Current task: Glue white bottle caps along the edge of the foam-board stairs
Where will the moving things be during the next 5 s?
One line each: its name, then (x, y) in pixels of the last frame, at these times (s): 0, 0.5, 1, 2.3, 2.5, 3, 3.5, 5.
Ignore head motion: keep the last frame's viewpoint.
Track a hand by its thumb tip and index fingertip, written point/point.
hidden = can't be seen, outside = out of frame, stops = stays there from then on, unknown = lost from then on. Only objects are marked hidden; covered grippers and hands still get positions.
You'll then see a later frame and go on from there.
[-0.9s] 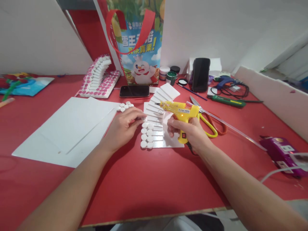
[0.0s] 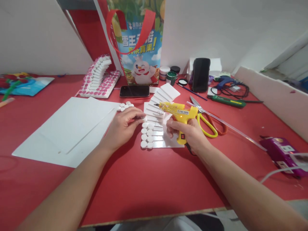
yellow hot glue gun: (181, 115) (186, 111) (192, 109) stops
white bottle cap: (145, 119) (147, 118) (160, 145) (158, 145) (158, 145) hidden hidden (155, 144)
left hand: (143, 118)/(146, 118) (145, 121)/(151, 111) (159, 145)/(166, 139) (156, 147)/(163, 145) (154, 148)/(161, 143) (152, 149)/(159, 146) (152, 149)/(161, 147) (127, 127)/(124, 123)
right hand: (167, 122)/(173, 126) (172, 117)/(177, 121) (177, 115)/(181, 119) stops

